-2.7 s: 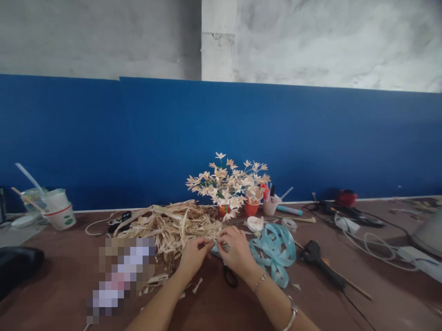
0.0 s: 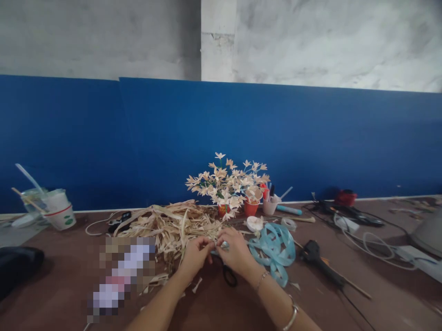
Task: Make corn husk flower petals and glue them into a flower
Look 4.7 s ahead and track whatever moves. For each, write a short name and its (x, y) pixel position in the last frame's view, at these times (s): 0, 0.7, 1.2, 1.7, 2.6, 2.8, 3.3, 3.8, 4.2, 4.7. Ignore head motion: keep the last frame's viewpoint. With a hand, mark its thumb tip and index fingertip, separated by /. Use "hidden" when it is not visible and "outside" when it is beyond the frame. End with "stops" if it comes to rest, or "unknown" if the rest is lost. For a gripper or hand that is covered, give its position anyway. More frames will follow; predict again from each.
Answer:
small corn husk flower piece: (213, 245) (213, 246) (213, 243) (213, 245) (213, 243) (213, 244) (213, 243) (213, 244) (214, 243) (215, 254)
right hand: (219, 246)/(218, 248) (219, 246)/(217, 250) (216, 245)/(216, 248) (217, 246)/(215, 250) (218, 244)/(217, 249) (217, 245)/(216, 250) (218, 244)/(216, 249) (218, 244)/(218, 249) (216, 244)/(215, 250) (218, 244)/(211, 239)

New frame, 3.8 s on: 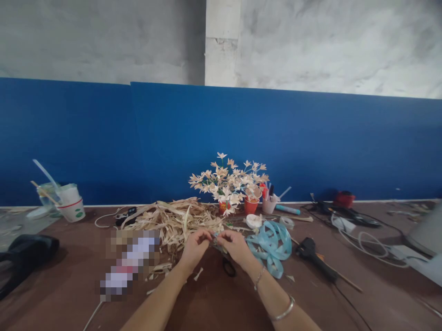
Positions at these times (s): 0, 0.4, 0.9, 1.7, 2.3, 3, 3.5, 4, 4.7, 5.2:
black hot glue gun: (314, 255) (314, 255) (314, 255) (314, 255) (314, 255) (314, 255) (314, 255) (314, 255) (309, 250) (270, 245)
small corn husk flower piece: (213, 239) (215, 238) (216, 248) (216, 241) (215, 241) (214, 242) (213, 241) (211, 240) (214, 243) (214, 242)
right hand: (218, 239)/(218, 244) (217, 239)/(216, 245) (218, 239)/(212, 234) (217, 238)/(218, 241) (218, 239)/(218, 245) (217, 239)/(217, 244) (224, 237)/(224, 243) (242, 228)/(240, 234) (309, 252)/(314, 248) unknown

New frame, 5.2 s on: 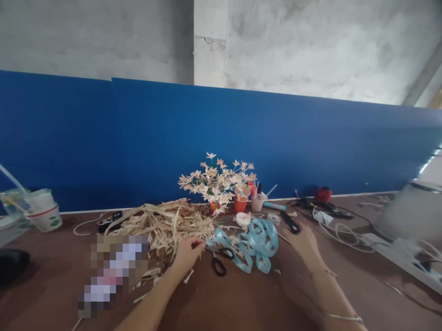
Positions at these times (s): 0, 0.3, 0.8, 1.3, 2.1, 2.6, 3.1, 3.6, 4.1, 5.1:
black hot glue gun: (258, 242) (225, 240) (221, 245) (220, 247) stops

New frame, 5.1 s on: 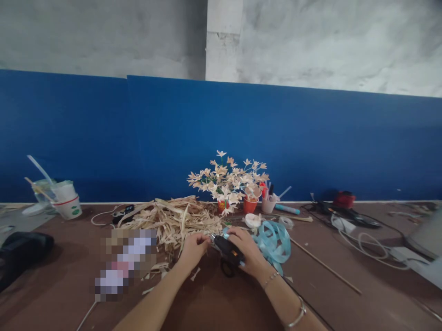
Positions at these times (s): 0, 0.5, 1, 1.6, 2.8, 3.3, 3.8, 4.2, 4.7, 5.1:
black hot glue gun: (229, 250) (266, 248) (296, 247) (306, 253) stops

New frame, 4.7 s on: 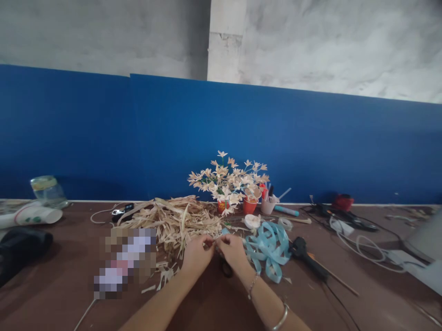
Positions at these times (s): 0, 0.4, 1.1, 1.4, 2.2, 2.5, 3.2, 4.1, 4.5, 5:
black-handled scissors: (224, 266) (224, 266) (224, 266) (224, 266) (225, 249) (230, 258) (218, 247) stops
small corn husk flower piece: (213, 243) (212, 241) (206, 239) (205, 239) (202, 235) (197, 234) (204, 238) (206, 240) stops
left hand: (212, 244)/(214, 244) (209, 242)/(215, 240) (205, 237)/(208, 236) (205, 236)/(207, 235) (205, 231)/(205, 232) (200, 227)/(199, 230) (204, 231)/(201, 234) (206, 233)/(203, 236) stops
right hand: (218, 241)/(217, 248) (214, 240)/(213, 247) (233, 227)/(235, 243) (226, 238)/(231, 251) (233, 258)/(224, 247) (222, 263)/(222, 256) (209, 253)/(211, 248) stops

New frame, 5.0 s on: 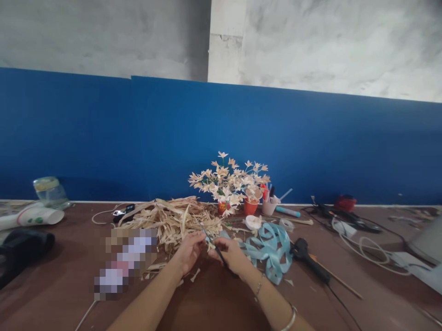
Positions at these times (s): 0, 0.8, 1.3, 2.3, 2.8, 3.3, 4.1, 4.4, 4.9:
black-handled scissors: (218, 250) (216, 250) (228, 246) (227, 248) (226, 251) (225, 252) stops
small corn husk flower piece: (208, 243) (207, 242) (205, 244) (202, 248) (202, 254) (199, 255) stops
right hand: (208, 254)/(209, 251) (208, 255)/(212, 249) (218, 247)/(219, 242) (219, 249)/(220, 241) (218, 256)/(219, 249) (216, 257)/(217, 252) (219, 258)/(216, 256) (220, 259)/(218, 260) (222, 259)/(218, 260)

